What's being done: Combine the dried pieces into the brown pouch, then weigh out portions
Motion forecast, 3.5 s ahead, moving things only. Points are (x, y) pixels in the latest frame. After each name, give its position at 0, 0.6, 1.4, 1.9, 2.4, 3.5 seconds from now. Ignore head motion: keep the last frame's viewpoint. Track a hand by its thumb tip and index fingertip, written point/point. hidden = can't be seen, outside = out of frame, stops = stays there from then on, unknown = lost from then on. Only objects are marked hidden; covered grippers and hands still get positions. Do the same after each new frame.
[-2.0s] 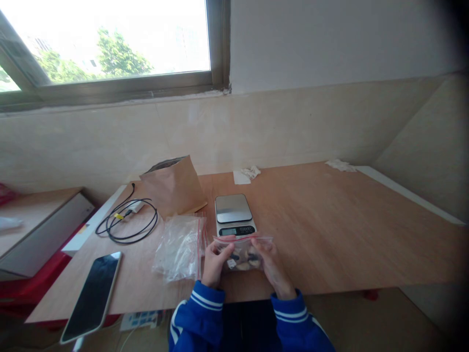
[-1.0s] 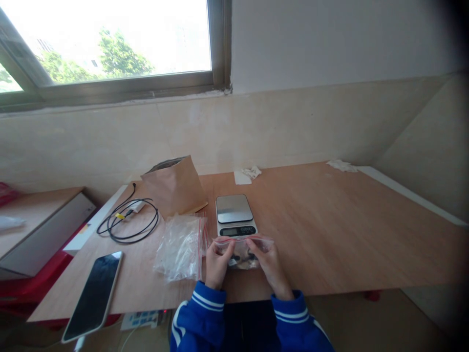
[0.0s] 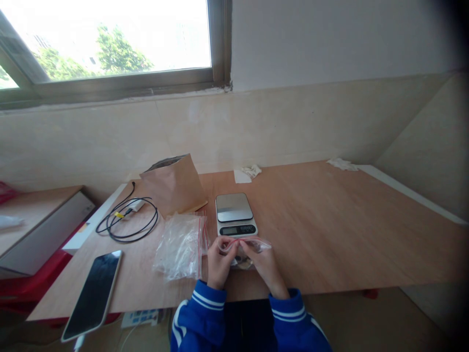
clear zip bag filled with dried pieces: (243, 256) (249, 251) (241, 252) (253, 251) (293, 226) (285, 201)
left hand: (237, 244)/(237, 244) (235, 243)/(236, 243) (220, 237)/(221, 240) (228, 240)/(231, 241) (224, 241)/(232, 243) unknown
right hand: (241, 242)/(239, 243) (258, 234)/(253, 238) (272, 233)/(245, 239) (281, 230)/(265, 235) (313, 199)/(316, 198) (222, 210)/(214, 188)

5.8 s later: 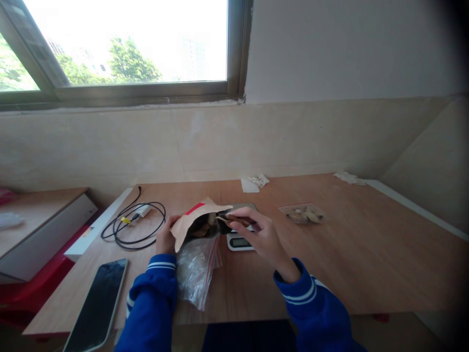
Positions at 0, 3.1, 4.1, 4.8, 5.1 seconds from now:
round brown dried piece: hidden hidden (221, 234) (259, 219) (257, 215)

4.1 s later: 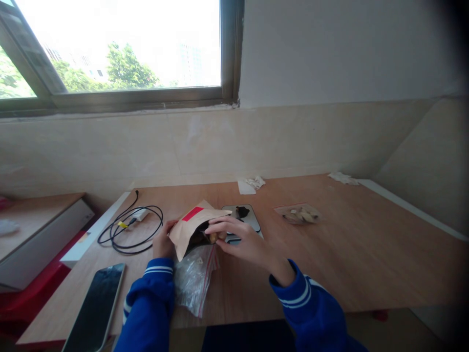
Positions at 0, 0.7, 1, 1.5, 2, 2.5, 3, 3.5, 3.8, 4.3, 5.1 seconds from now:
brown paper pouch with red label: (194, 227) (194, 216) (194, 216) (194, 218) (195, 218) (192, 216) (188, 209) (182, 199) (190, 205) (201, 215) (203, 228)
round brown dried piece: (217, 236) (256, 221) (253, 217) (254, 211) (239, 229) (237, 223) (235, 227) stops
left hand: (180, 232)/(179, 223) (178, 232)/(176, 223) (178, 231)/(176, 223) (178, 232)/(177, 224) (179, 232)/(177, 223) (177, 231)/(175, 223) (180, 230)/(174, 223) (177, 226)/(168, 219) (182, 230)/(173, 220) (185, 236)/(179, 222) (185, 239)/(182, 225)
right hand: (220, 240)/(206, 234) (249, 224)/(246, 215) (248, 221)/(247, 216) (252, 217)/(255, 206) (239, 233)/(237, 224) (238, 227)/(237, 223) (244, 225)/(243, 218) (264, 228)/(257, 224) (251, 228)/(243, 218) (214, 249)/(210, 252) (205, 237)/(197, 227)

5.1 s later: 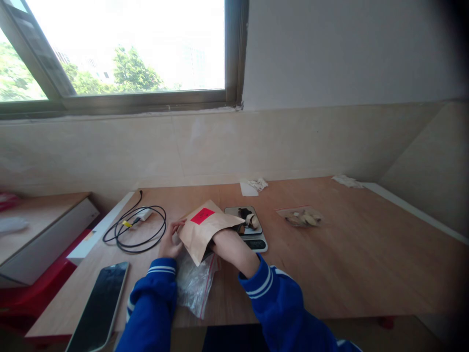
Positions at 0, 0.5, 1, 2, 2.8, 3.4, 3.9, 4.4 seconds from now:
brown paper pouch with red label: (205, 229) (203, 226) (193, 203) (191, 202) (191, 201) (187, 199) (193, 205) (192, 203)
thin dark dried strip: hidden hidden (238, 222) (275, 227) (239, 230) stops
left hand: (187, 239)/(184, 225) (187, 237)/(184, 225) (183, 229)/(178, 222) (182, 229)/(177, 220) (181, 229)/(178, 220) (180, 227)/(174, 220) (189, 235)/(170, 216) (185, 257)/(187, 246)
right hand: (207, 237)/(199, 227) (214, 239)/(212, 237) (240, 222)/(239, 221) (277, 223)/(279, 226) (242, 232)/(236, 228) (267, 238)/(259, 231) (287, 251)/(279, 244) (286, 251)/(278, 245)

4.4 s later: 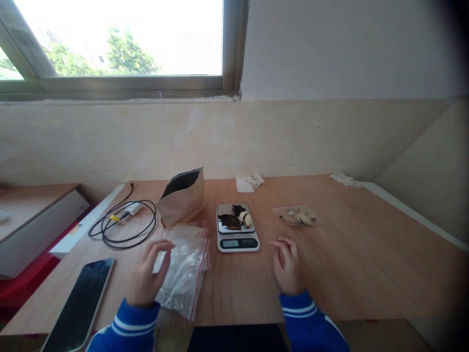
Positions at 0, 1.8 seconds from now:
right hand: (278, 251)/(269, 245) (244, 218)/(250, 215)

